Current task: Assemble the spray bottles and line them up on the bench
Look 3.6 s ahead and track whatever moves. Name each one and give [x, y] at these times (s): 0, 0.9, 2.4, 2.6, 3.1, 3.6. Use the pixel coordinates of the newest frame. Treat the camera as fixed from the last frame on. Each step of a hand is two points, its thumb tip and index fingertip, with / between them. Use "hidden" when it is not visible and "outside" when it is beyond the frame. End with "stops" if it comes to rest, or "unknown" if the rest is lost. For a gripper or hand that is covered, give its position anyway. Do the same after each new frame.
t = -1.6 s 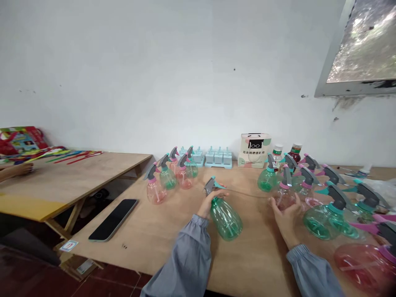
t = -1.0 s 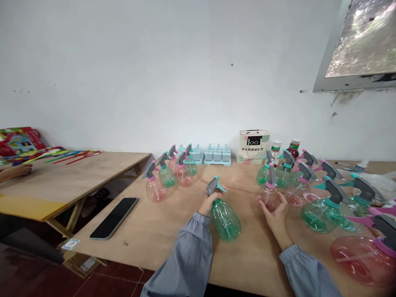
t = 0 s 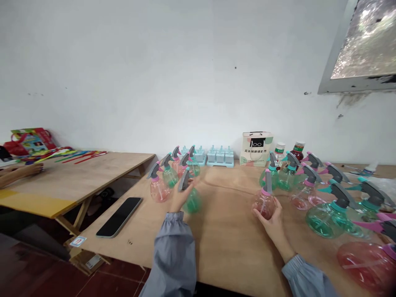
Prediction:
green spray bottle: [191, 196] [179, 187] stops
pink spray bottle: [265, 201] [243, 210] [227, 213] [227, 212] [225, 211] [209, 197]
green spray bottle: [269, 172] [269, 172] [255, 198] stops
left hand: [195, 182]/[193, 178] [237, 204]/[227, 181] [221, 196]/[222, 191] unknown
right hand: [255, 209]/[273, 197] [232, 222]/[248, 204] [251, 203]/[263, 192] stops

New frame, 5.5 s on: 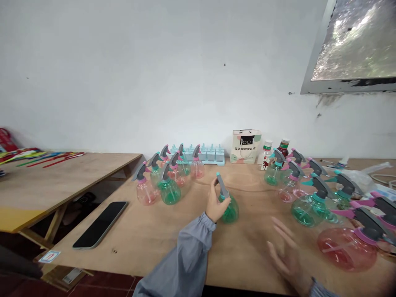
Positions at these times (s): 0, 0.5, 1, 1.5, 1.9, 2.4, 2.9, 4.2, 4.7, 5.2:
green spray bottle: [227, 205] [224, 214] [220, 217] [219, 217] [218, 216] [206, 200] [195, 179] stops
pink spray bottle: [350, 244] [289, 217] [257, 202] [252, 192] [252, 192] [251, 193] [251, 194] [217, 202] [222, 210] [224, 213]
green spray bottle: [311, 206] [311, 206] [311, 206] [311, 206] [311, 206] [311, 206] [311, 206] [314, 207] [287, 201] [266, 201]
left hand: [229, 197]/[219, 178] [220, 189]/[217, 181] [215, 192]/[216, 186] [213, 193]/[216, 186] [212, 192]/[214, 187] [205, 183]/[202, 176] [199, 166]/[194, 161] [222, 194]/[213, 176] [215, 186]/[215, 181] [220, 191]/[220, 182]

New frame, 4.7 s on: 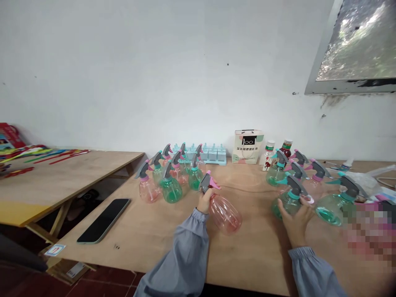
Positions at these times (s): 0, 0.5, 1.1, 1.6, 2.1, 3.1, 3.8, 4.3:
pink spray bottle: [223, 210] [225, 212] [224, 212] [192, 194] stops
green spray bottle: [289, 202] [268, 202] [267, 202] [267, 201] [264, 202] [231, 217] [229, 213] hidden
pink spray bottle: [293, 177] [293, 177] [293, 177] [293, 177] [293, 177] [293, 186] [280, 191] [279, 191]
left hand: [216, 186]/[216, 181] [221, 191]/[221, 182] [222, 192]/[220, 191] [195, 180]/[192, 171] [203, 185]/[192, 177] [227, 194]/[228, 191] [224, 193]/[227, 187] unknown
right hand: [279, 200]/[298, 195] [260, 201]/[274, 193] [260, 201]/[274, 193] [260, 201]/[274, 193] [265, 204]/[272, 194] [277, 186]/[300, 185] [268, 193]/[288, 188] [267, 193]/[287, 188]

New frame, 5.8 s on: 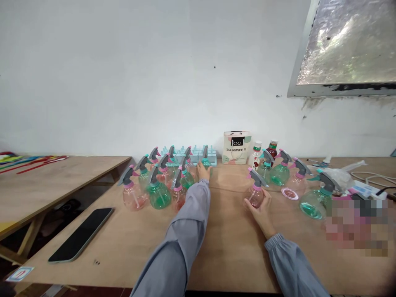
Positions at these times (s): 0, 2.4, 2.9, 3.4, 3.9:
pink spray bottle: [256, 195] [213, 211] [213, 195] [206, 177] [202, 173]
green spray bottle: [264, 170] [264, 172] [264, 171] [259, 182] [256, 195]
left hand: [211, 165]/[202, 160] [215, 188]/[214, 188] [225, 196]/[214, 180] [216, 172]/[205, 167] [222, 177]/[205, 170]
right hand: [246, 199]/[261, 188] [255, 178]/[272, 177] [256, 178]/[274, 175] [251, 189]/[270, 181] [250, 204]/[264, 194]

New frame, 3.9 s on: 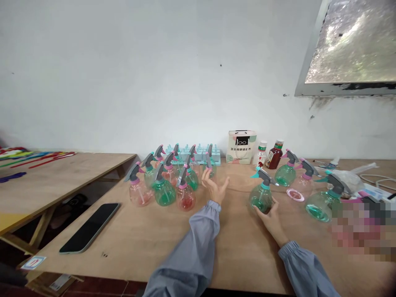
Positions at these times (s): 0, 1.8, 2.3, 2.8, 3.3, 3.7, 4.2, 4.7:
green spray bottle: [261, 196] [223, 208] [225, 213] [226, 218] [226, 219] [225, 219] [223, 210] [214, 205]
pink spray bottle: [357, 230] [274, 217] [252, 194] stops
left hand: [227, 176]/[210, 169] [227, 192]/[228, 186] [221, 188]/[223, 193] [215, 188]/[219, 191] [216, 188]/[219, 192] [214, 186]/[218, 190] [212, 183]/[216, 181] [224, 186]/[216, 178]
right hand: [254, 205]/[269, 195] [266, 229]/[275, 212] [244, 203]/[257, 190] stops

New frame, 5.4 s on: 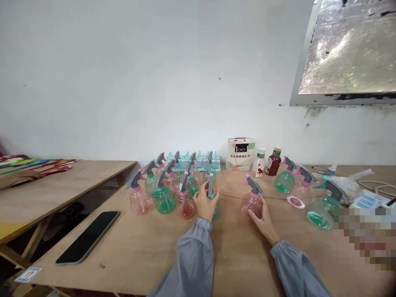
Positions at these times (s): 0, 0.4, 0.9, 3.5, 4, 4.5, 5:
pink spray bottle: [252, 202] [245, 209] [235, 222] [242, 248] [241, 240] [238, 233] [239, 202]
green spray bottle: [325, 210] [325, 210] [325, 210] [272, 201] stops
left hand: [219, 190]/[209, 182] [248, 217]/[232, 198] [240, 206]/[233, 191] [235, 213]/[239, 212] [230, 208]/[233, 210] [248, 213]/[247, 205] [245, 206]/[237, 193]
right hand: [248, 209]/[258, 195] [244, 218]/[251, 203] [264, 220]/[263, 215] [266, 206]/[276, 196] unknown

